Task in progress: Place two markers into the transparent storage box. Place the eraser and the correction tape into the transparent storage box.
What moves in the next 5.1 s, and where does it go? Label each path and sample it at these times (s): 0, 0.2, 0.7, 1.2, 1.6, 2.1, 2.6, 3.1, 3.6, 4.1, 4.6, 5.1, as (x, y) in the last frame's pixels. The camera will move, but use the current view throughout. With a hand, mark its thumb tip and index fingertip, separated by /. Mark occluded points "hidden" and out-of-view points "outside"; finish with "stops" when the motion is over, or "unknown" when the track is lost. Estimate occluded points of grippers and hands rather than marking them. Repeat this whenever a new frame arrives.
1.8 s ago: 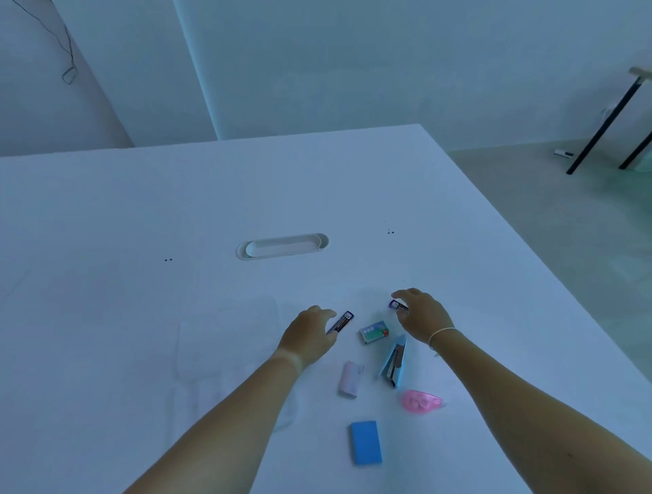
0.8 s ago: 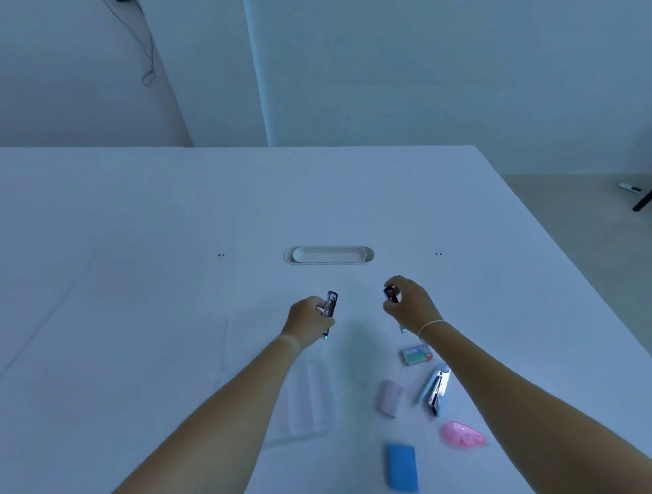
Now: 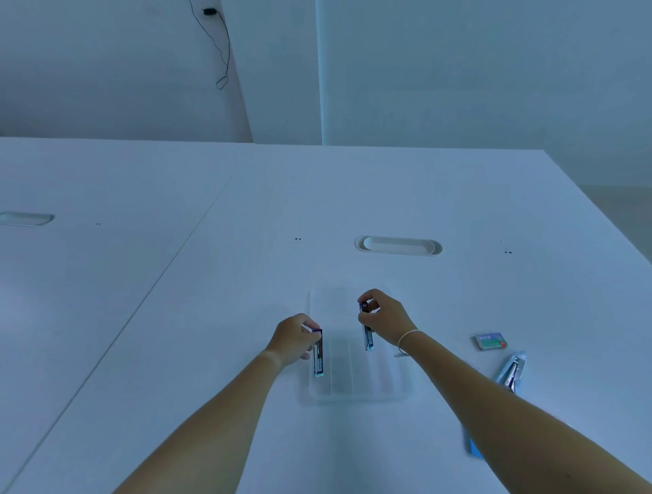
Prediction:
black pencil lead case: (318, 352) (318, 365) (320, 375) (320, 375) (320, 375) hidden hidden hidden hidden hidden hidden hidden
black pencil lead case: (367, 327) (359, 332) (333, 340) (329, 342) (325, 366) (323, 374) stops
green and blue eraser: (490, 341) (490, 341) (490, 341) (490, 341) (490, 341) (490, 341) (490, 341) (487, 341) (481, 326) (381, 324) (367, 328) (347, 342)
pale pink eraser: (467, 374) (467, 374) (467, 374) (467, 374) (467, 374) (467, 374) (467, 374) (464, 373) (447, 356) (350, 352) (342, 374) (341, 379)
left hand: (317, 334)/(319, 333) (318, 343)/(320, 343) (300, 331)/(306, 333) (295, 327)/(303, 328) (297, 329)/(303, 329) (341, 328)/(347, 329) (453, 361)/(457, 349) (464, 385)/(464, 353) (443, 363)/(443, 336) (346, 364)/(343, 335) (342, 389)/(335, 357) (337, 394)/(323, 331)
right hand: (363, 314)/(359, 306) (355, 319)/(352, 311) (336, 326)/(330, 327) (327, 321)/(324, 322) (326, 343)/(320, 342) (401, 334)/(392, 328) (507, 346)/(501, 337) (482, 340)/(495, 333) (477, 329)/(484, 317) (376, 334)/(378, 314) (362, 338)/(364, 317) (345, 351)/(339, 330)

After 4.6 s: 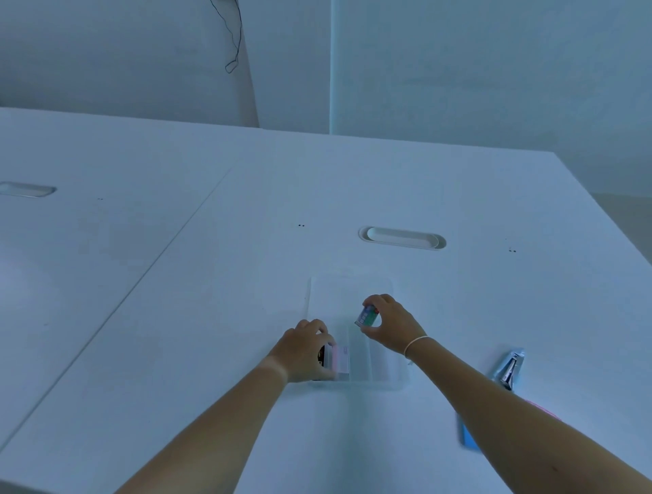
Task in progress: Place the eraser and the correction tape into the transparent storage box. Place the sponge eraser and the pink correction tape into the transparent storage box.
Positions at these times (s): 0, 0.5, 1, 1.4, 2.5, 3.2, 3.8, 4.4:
green and blue eraser: (367, 316) (346, 329) (338, 335) stops
blue sponge eraser: (469, 438) (469, 438) (469, 438) (469, 438) (469, 438) (449, 370) (357, 343) (357, 351)
pink correction tape: (539, 413) (539, 413) (539, 413) (539, 413) (539, 413) (496, 376) (392, 332) (376, 347)
left hand: (339, 374)/(333, 343) (333, 379)/(323, 317) (332, 379)/(319, 315) (336, 377)/(325, 312) (485, 440)/(485, 381) (455, 388)/(454, 355) (364, 360)/(363, 328) (365, 365)/(363, 336)
right hand: (362, 326)/(364, 305) (344, 337)/(338, 317) (338, 343)/(331, 321) (345, 337)/(341, 314) (532, 406)/(530, 392) (484, 377)/(486, 363) (382, 334)/(389, 323) (368, 342)/(373, 330)

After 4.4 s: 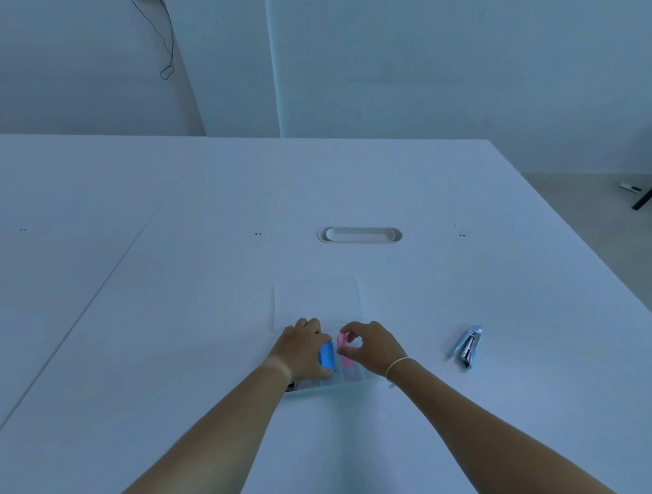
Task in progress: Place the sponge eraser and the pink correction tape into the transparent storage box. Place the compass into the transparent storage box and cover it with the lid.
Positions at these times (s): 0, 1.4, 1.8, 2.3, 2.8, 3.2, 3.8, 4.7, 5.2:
light blue stapler: (468, 346) hidden hidden (368, 330) (363, 344) (367, 353) (371, 345) stops
left hand: (335, 368)/(331, 339) (324, 350)/(308, 318) (322, 349)/(306, 318) (310, 346)/(294, 317) (308, 346)/(292, 319) (303, 331)/(288, 311) (279, 294)/(280, 299) (286, 352)/(282, 329) (290, 362)/(278, 324)
right hand: (336, 345)/(340, 332) (439, 330)/(452, 319) (450, 345)/(467, 331) (367, 346)/(366, 311) (353, 357)/(365, 352) (359, 330)/(367, 329) (364, 294)/(361, 307) (376, 348)/(374, 333) (375, 364)/(377, 334)

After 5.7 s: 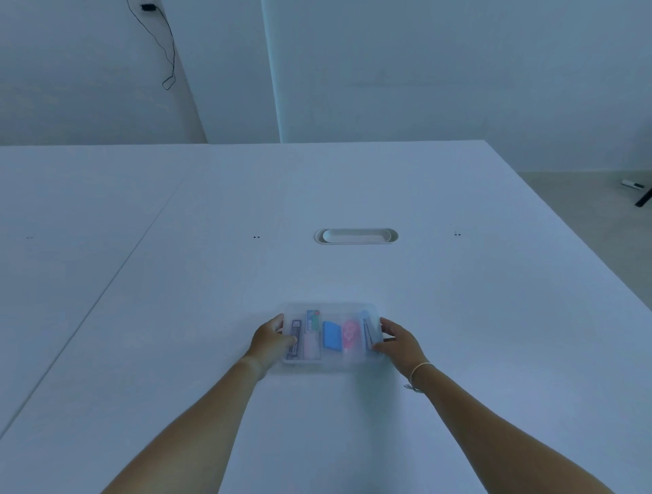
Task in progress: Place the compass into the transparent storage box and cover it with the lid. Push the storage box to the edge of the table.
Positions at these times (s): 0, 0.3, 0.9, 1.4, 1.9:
transparent lidded storage box: (331, 334) (345, 311) (347, 305) stops
left hand: (291, 343)/(296, 326) (307, 320)/(300, 299) (311, 314)/(299, 290) (322, 214)/(308, 180) (325, 28)/outside
right hand: (375, 349)/(374, 324) (386, 326)/(388, 304) (388, 318)/(393, 294) (380, 217)/(391, 185) (382, 30)/outside

